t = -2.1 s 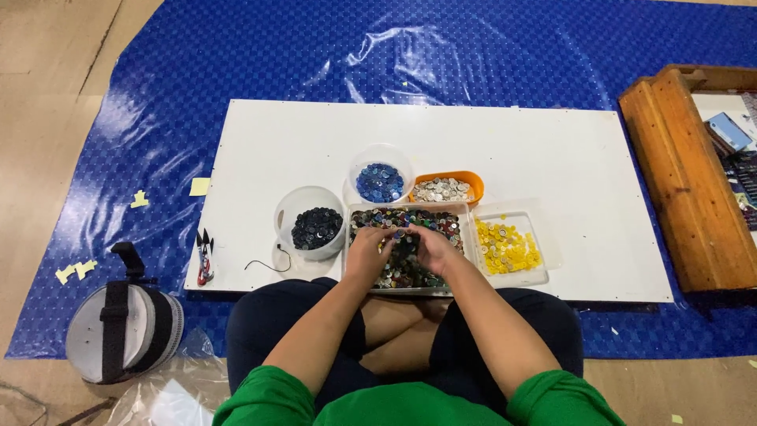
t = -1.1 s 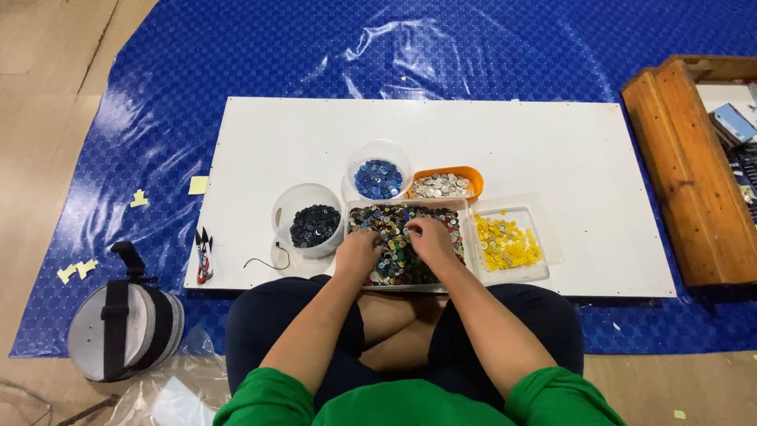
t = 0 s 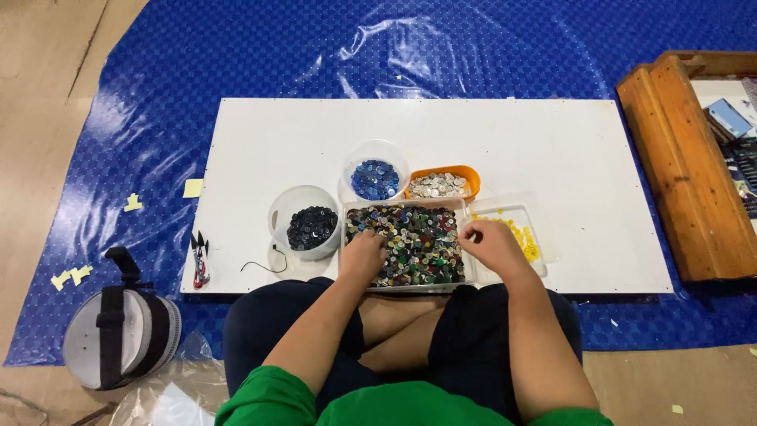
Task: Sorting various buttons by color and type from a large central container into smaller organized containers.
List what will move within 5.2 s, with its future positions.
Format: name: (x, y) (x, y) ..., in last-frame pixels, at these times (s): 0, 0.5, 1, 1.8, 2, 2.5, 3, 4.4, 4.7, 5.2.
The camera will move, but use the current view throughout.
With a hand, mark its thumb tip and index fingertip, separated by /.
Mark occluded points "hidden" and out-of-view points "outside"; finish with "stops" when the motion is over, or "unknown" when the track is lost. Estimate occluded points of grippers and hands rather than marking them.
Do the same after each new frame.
handful of mixed buttons: hidden hidden hidden hidden hidden (407, 248) (411, 248) (410, 243) (422, 240) hidden
small blue button: hidden (388, 243) (386, 194) hidden hidden hidden hidden hidden hidden hidden
left hand: (382, 250)/(381, 249) (389, 247)/(387, 248) (401, 193)/(394, 197) (397, 274)/(369, 235) (396, 271)/(370, 235) (396, 265)/(377, 235) (392, 250)/(387, 241) (397, 270)/(394, 260) (402, 270)/(402, 259) (404, 269)/(404, 263)
right hand: (458, 244)/(461, 243) (515, 215)/(525, 200) (480, 216)/(488, 205) (424, 267)/(446, 245) (407, 260)/(435, 252) (403, 231)/(422, 243) (422, 223)/(414, 232) (416, 214)/(402, 228) (432, 213)/(416, 221) (430, 220)/(433, 223)

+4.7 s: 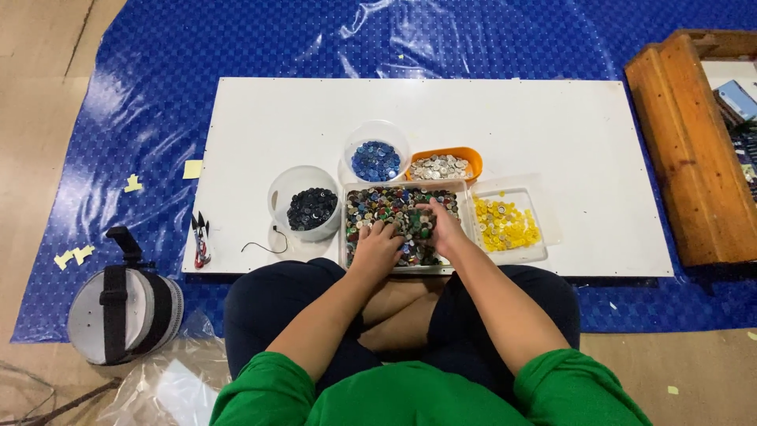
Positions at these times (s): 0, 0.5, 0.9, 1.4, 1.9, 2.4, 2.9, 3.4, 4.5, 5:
left hand: (401, 254)/(400, 242) (403, 252)/(403, 247) (410, 254)/(406, 250) (386, 170)/(376, 156) (373, 221)/(371, 206) (380, 232)/(384, 226) (372, 219)/(375, 212) (358, 208)/(371, 203) (373, 208)/(381, 211) (377, 213)/(380, 212)
right hand: (431, 196)/(415, 204) (429, 203)/(432, 207) (438, 204)/(435, 207) (431, 218)/(442, 203) (403, 242)/(411, 216) (416, 232)/(409, 218) (395, 240)/(389, 222) (403, 250)/(391, 228) (425, 215)/(421, 199) (414, 222)/(411, 206)

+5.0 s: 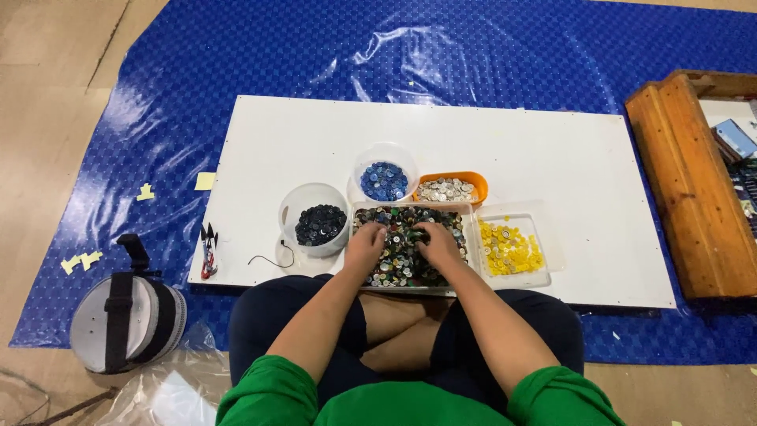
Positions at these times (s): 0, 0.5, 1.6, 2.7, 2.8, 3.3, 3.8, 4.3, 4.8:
handful of mixed buttons: hidden hidden hidden hidden hidden (405, 226) (394, 227) (393, 241) hidden
left hand: (383, 229)/(386, 228) (375, 237)/(383, 238) (383, 240)/(388, 240) (398, 255)/(385, 225) (397, 255)/(385, 225) (395, 242)/(382, 218) (392, 238)/(385, 219) (388, 244)/(386, 233) (393, 254)/(399, 240)
right hand: (420, 240)/(417, 224) (399, 249)/(394, 236) (399, 226)/(400, 225) (404, 196)/(408, 198) (406, 184)/(411, 187) (430, 217)/(444, 210) (399, 229)/(403, 214) (392, 263)/(393, 246) (429, 257)/(427, 246)

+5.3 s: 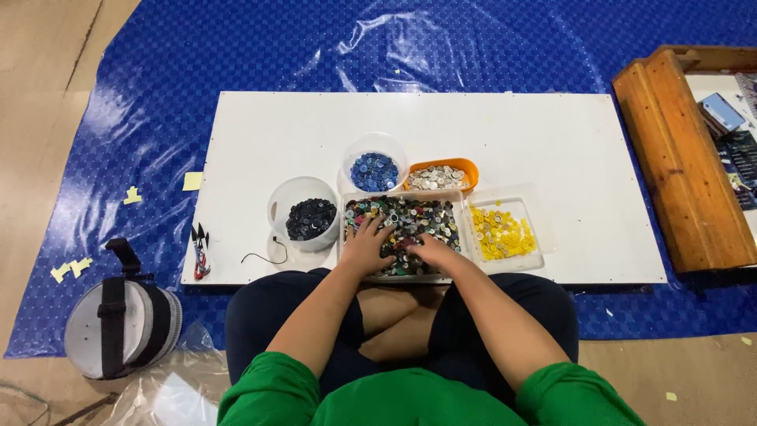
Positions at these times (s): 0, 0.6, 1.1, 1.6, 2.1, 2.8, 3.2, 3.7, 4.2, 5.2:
handful of mixed buttons: (409, 243) (411, 230) (411, 231) (425, 228) hidden hidden hidden hidden hidden hidden
small dark button: hidden hidden hidden hidden hidden hidden hidden (406, 220) (398, 224) (310, 211)
left hand: (395, 259)/(393, 228) (397, 243)/(399, 224) (390, 238)/(390, 231) (395, 239)/(390, 231) (399, 236)/(399, 225) (419, 214)/(421, 213) (426, 218)/(423, 219) (405, 216)/(421, 216) (396, 228)/(407, 224) (320, 212)/(308, 208)
right hand: (407, 245)/(421, 237) (416, 210)/(407, 213) (423, 215)/(409, 219) (429, 212)/(424, 214) (435, 212)/(432, 205) (453, 196)/(450, 190) (455, 195)/(451, 189) (439, 198)/(434, 195) (427, 202)/(417, 202) (395, 227)/(393, 211)

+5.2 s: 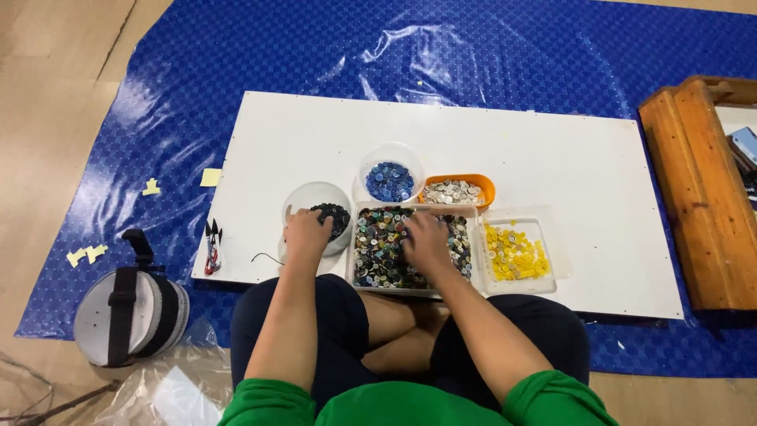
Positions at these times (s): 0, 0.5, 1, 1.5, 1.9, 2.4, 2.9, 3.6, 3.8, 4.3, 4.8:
left hand: (331, 217)/(320, 213) (333, 215)/(330, 212) (378, 236)/(382, 234) (380, 252)/(378, 242) (391, 253)/(389, 244) (392, 253)/(391, 246) (395, 255)/(397, 238) (395, 250)/(398, 237) (395, 251)/(397, 240) (391, 240)/(392, 239) (389, 221)/(382, 216)
right hand: (405, 239)/(404, 223) (383, 277)/(378, 261) (419, 230)/(416, 231) (425, 234)/(430, 221) (425, 222)/(416, 224) (435, 226)/(433, 219) (410, 236)/(406, 225) (438, 234)/(424, 222) (429, 233)/(424, 226) (394, 260)/(398, 240) (424, 228)/(434, 211)

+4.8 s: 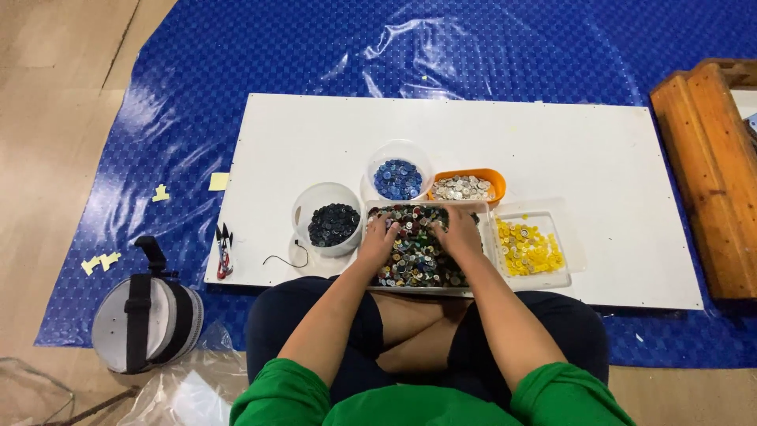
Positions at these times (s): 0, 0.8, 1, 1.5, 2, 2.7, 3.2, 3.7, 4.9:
left hand: (398, 219)/(390, 213) (391, 213)/(400, 221) (390, 212)/(401, 221) (389, 212)/(400, 222) (397, 240)/(398, 238) (385, 232)/(397, 229) (385, 233)/(397, 231) (389, 234)/(399, 235) (396, 242)/(402, 240)
right hand: (434, 224)/(443, 206) (424, 233)/(417, 229) (433, 239)/(434, 232) (427, 258)/(428, 234) (442, 235)/(434, 227) (413, 249)/(411, 240) (399, 251)/(398, 251) (421, 230)/(415, 227) (414, 244)/(412, 241)

